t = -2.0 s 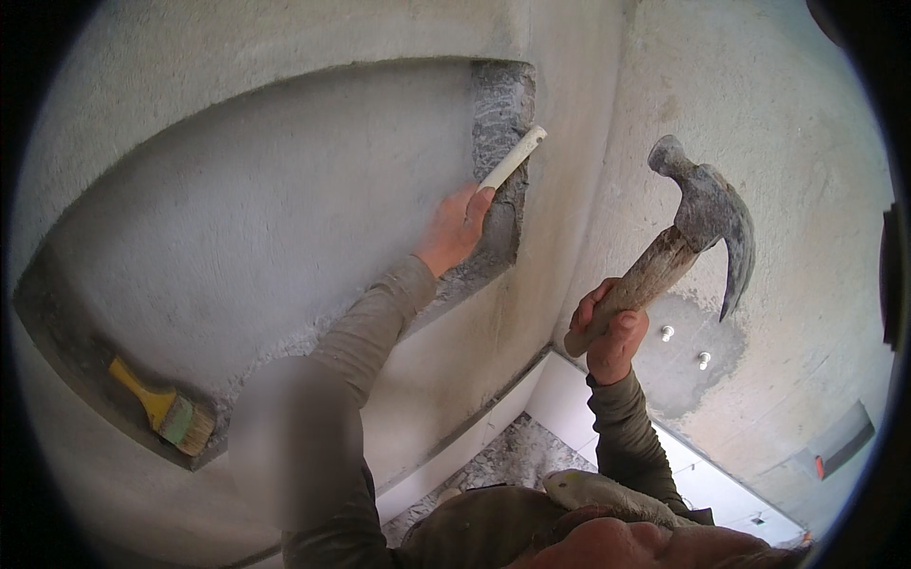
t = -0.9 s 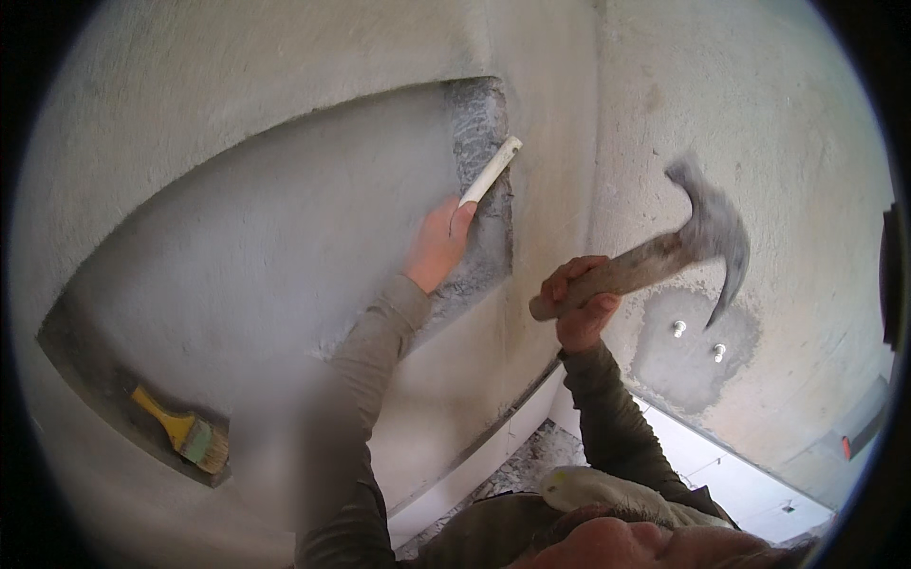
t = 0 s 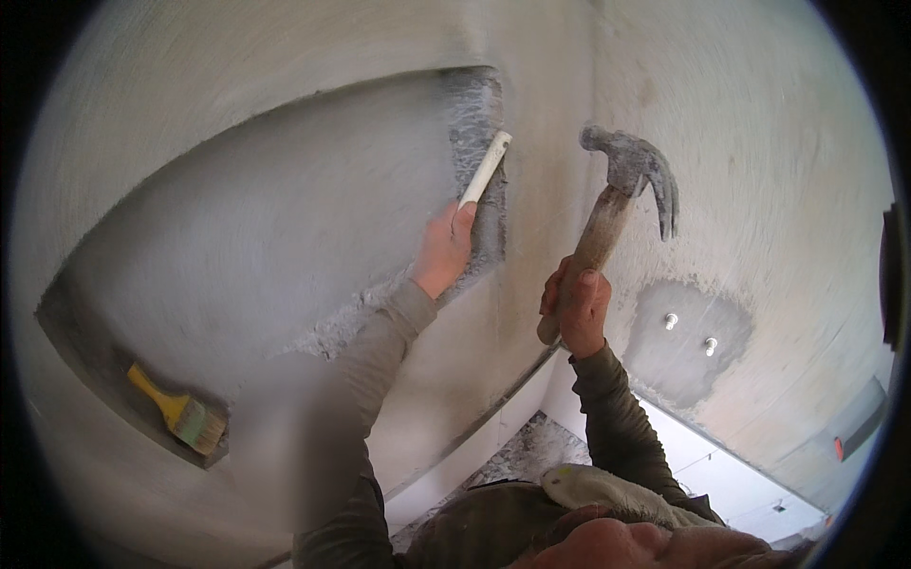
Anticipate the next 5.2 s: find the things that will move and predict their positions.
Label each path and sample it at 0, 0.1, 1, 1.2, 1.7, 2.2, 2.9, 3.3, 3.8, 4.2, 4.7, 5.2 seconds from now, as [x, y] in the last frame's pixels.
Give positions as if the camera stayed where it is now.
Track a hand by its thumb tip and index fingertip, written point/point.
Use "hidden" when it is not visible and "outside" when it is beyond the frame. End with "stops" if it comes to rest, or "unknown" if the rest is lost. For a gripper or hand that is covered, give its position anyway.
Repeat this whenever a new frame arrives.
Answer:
claw hammer with wooden handle: [609, 216] [611, 216] [617, 210] [631, 216] [636, 233] [636, 241] [537, 194] [532, 198] [542, 194] [562, 188] [640, 217] [543, 196]
left hand: [473, 205]/[465, 227] [470, 198]/[463, 220] [474, 194]/[473, 214] stops
right hand: [590, 271]/[557, 278] [594, 271]/[560, 277] [582, 281]/[556, 264] [590, 284]/[563, 264] [570, 274]/[557, 256] [585, 289]/[558, 261] [516, 255]/[531, 257] [539, 240]/[531, 255] [544, 240]/[533, 260] [555, 242]/[538, 260] [579, 247]/[555, 251] [544, 237]/[536, 256]

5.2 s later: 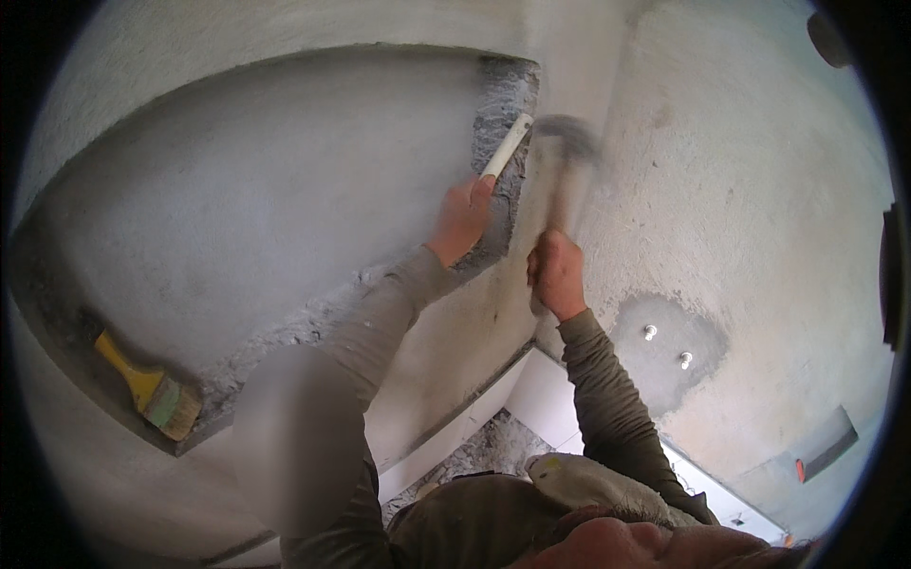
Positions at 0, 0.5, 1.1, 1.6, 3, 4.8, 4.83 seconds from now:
claw hammer with wooden handle: [561, 196] [645, 209] [628, 201] [567, 191] [594, 239] [607, 332] [609, 332]
white plastic pipe with nails: [490, 174] [509, 192] [502, 183] [505, 180] [482, 180] [494, 196] [495, 193]
left hand: [492, 179]/[482, 203] [509, 196]/[500, 216] [502, 189]/[503, 214] [505, 185]/[505, 210] [485, 188]/[475, 205] [490, 202]/[482, 220] [491, 200]/[485, 217]
right hand: [558, 237]/[545, 254] [617, 263]/[581, 261] [578, 254]/[570, 259] [572, 234]/[562, 260] [600, 281]/[571, 306] [615, 367]/[579, 369] [615, 364]/[579, 366]

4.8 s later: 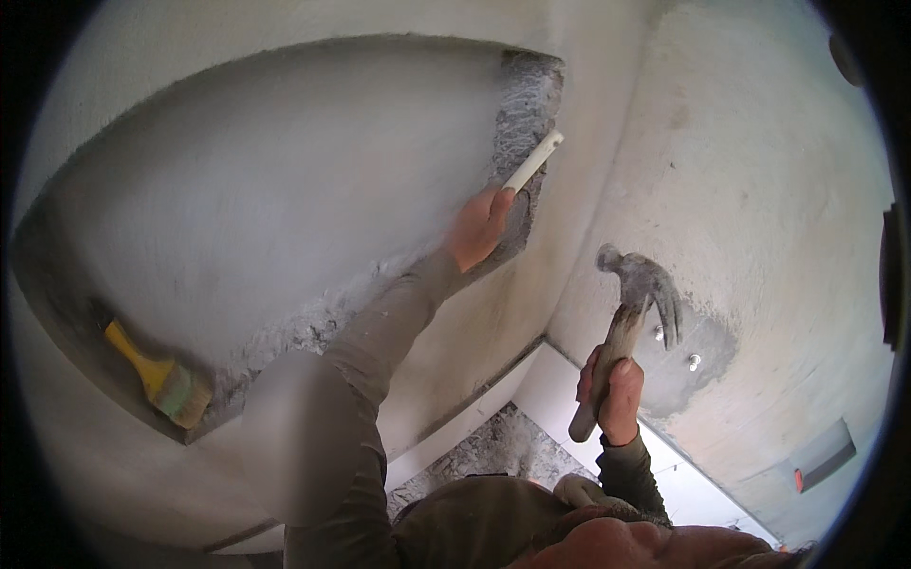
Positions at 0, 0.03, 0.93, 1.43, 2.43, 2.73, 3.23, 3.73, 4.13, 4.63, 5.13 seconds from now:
claw hammer with wooden handle: [622, 327] [624, 327] [651, 231] [582, 191] [642, 195] [584, 211] [572, 466] hidden hidden hidden hidden
white plastic pipe with nails: [512, 186] [514, 184] [521, 177] [514, 177] [514, 175] [508, 177] [513, 177] [493, 174] [550, 212] [556, 315] [555, 269]
left hand: [509, 192]/[500, 210] [510, 190]/[503, 207] [520, 180]/[516, 204] [514, 179]/[508, 200] [513, 180]/[505, 203] [508, 181]/[501, 202] [514, 183]/[507, 198] [478, 153]/[506, 187] [551, 237]/[555, 241] [554, 313]/[571, 310] [544, 262]/[571, 258]
right hand: [629, 362]/[592, 363] [629, 359]/[592, 360] [606, 245]/[589, 239] [574, 207]/[563, 237] [634, 217]/[596, 231] [592, 224]/[569, 258] [562, 477]/[570, 495] [538, 515]/[548, 528] [531, 524]/[541, 536] [520, 523]/[531, 533] [513, 525]/[523, 534]

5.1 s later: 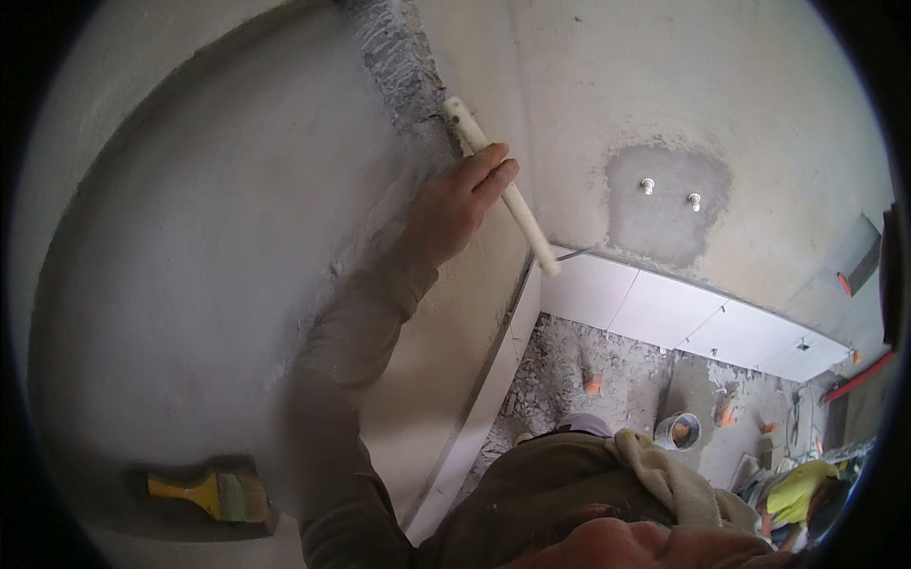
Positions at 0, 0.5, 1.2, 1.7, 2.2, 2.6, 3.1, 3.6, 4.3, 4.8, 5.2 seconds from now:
claw hammer with wooden handle: hidden hidden hidden hidden hidden [629, 354] [628, 260] [591, 173] [475, 98] [472, 103] [462, 114]
white plastic pipe with nails: [503, 185] [448, 167] [416, 184] [422, 178] [414, 177] [406, 164] [389, 150] [392, 137] [403, 129] [404, 136] [402, 141]
left hand: [488, 184]/[513, 166] [453, 171]/[456, 157] [411, 173]/[404, 164] [422, 169]/[400, 157] [406, 153]/[413, 147] [396, 134]/[414, 127] [376, 121]/[403, 122] [384, 103]/[408, 112] [406, 99]/[420, 112] [406, 106]/[419, 120] [403, 108]/[420, 126]
right hand: [599, 443]/[613, 446] [611, 429]/[623, 428] [619, 413]/[628, 410] [621, 414]/[629, 409] [624, 426]/[632, 424] [628, 370]/[633, 383] [646, 289]/[621, 298] [613, 240]/[579, 218] [474, 134]/[482, 117] [484, 126]/[491, 140] [475, 136]/[487, 156]

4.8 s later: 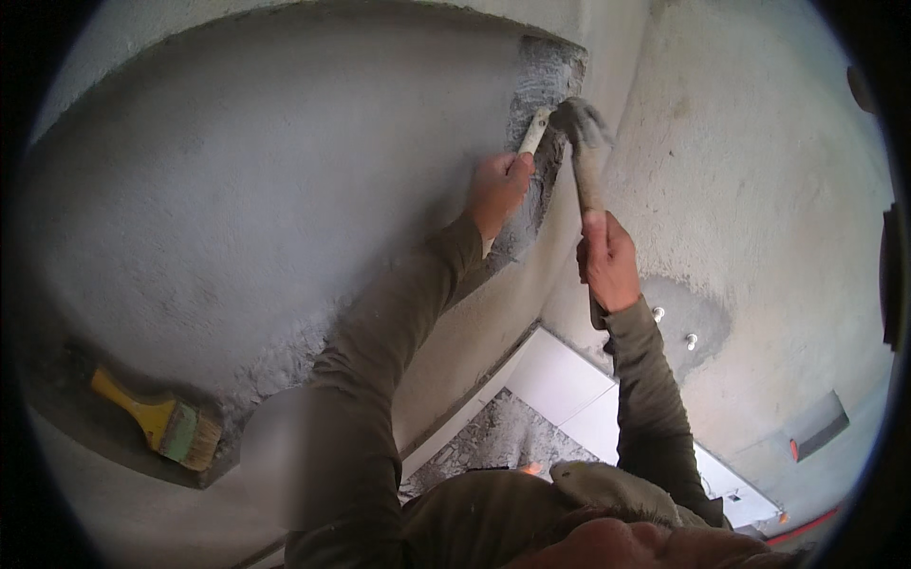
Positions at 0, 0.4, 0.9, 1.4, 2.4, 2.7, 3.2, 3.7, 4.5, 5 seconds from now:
claw hammer with wooden handle: [589, 188] [578, 192] [596, 208] [676, 238] [680, 230] [627, 196] [690, 233] [607, 208] [649, 218] [597, 337]
white plastic pipe with nails: [514, 181] [511, 184] [517, 182] [537, 174] [540, 172] [535, 168] [538, 169] [531, 168] [535, 174] [522, 195]
left hand: [531, 158]/[532, 175] [528, 158]/[531, 180] [533, 163]/[531, 180] [552, 169]/[541, 181] [553, 162]/[542, 180] [545, 165]/[534, 182] [548, 164]/[535, 183] [545, 161]/[533, 181] [546, 161]/[534, 186] [538, 189]/[527, 207]
right hand: [592, 212]/[585, 224] [583, 217]/[576, 235] [600, 236]/[586, 262] [665, 287]/[633, 284] [629, 248]/[603, 245] [614, 237]/[594, 251] [635, 245]/[606, 244] [585, 240]/[584, 248] [622, 244]/[594, 258] [599, 354]/[582, 373]

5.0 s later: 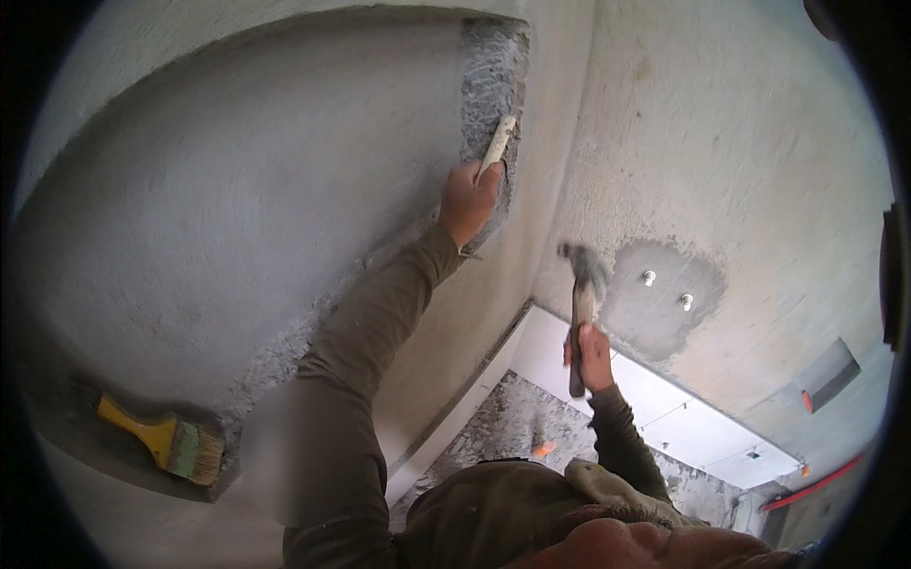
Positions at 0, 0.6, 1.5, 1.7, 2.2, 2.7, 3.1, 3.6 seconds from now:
white plastic pipe with nails: [484, 176] [456, 183] [448, 181] [447, 178] [454, 181] [456, 187] [460, 190] [456, 176]
left hand: [498, 168]/[491, 188] [476, 171]/[468, 188] [457, 166]/[461, 182] [452, 162]/[458, 182] [461, 163]/[463, 182] [453, 162]/[469, 184] [458, 165]/[476, 187] [452, 155]/[469, 167]
right hand: [586, 325]/[572, 347] [559, 486]/[569, 488] [563, 500]/[571, 495] [563, 502]/[571, 496] [568, 501]/[577, 495] [569, 499]/[577, 494] stops

